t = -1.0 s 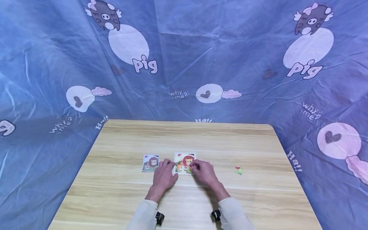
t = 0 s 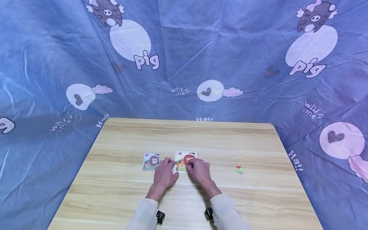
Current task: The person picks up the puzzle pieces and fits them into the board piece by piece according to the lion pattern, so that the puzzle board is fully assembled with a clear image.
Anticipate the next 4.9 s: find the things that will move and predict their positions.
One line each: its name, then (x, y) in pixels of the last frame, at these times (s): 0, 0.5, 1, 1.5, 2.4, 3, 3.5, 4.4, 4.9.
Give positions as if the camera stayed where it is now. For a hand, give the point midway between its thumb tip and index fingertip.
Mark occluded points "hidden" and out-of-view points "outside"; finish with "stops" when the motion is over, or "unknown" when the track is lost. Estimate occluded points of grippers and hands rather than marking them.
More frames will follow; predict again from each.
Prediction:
green, yellow and red puzzle piece: (239, 169) (239, 169) (239, 169) (239, 169) (239, 169) (240, 169) (241, 169) (239, 168) (221, 166)
right hand: (190, 168) (190, 168) (189, 170) (196, 168) (218, 165) (233, 166) (243, 169) (243, 168) (228, 165)

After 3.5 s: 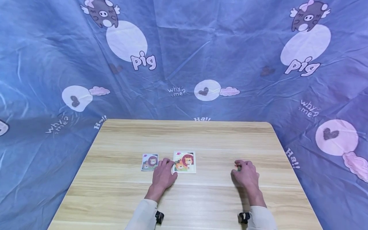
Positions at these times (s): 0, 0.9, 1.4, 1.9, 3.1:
green, yellow and red puzzle piece: (238, 167) (236, 166) (218, 165) (201, 165) (190, 166)
right hand: (240, 168) (240, 167) (225, 164) (207, 164) (195, 166)

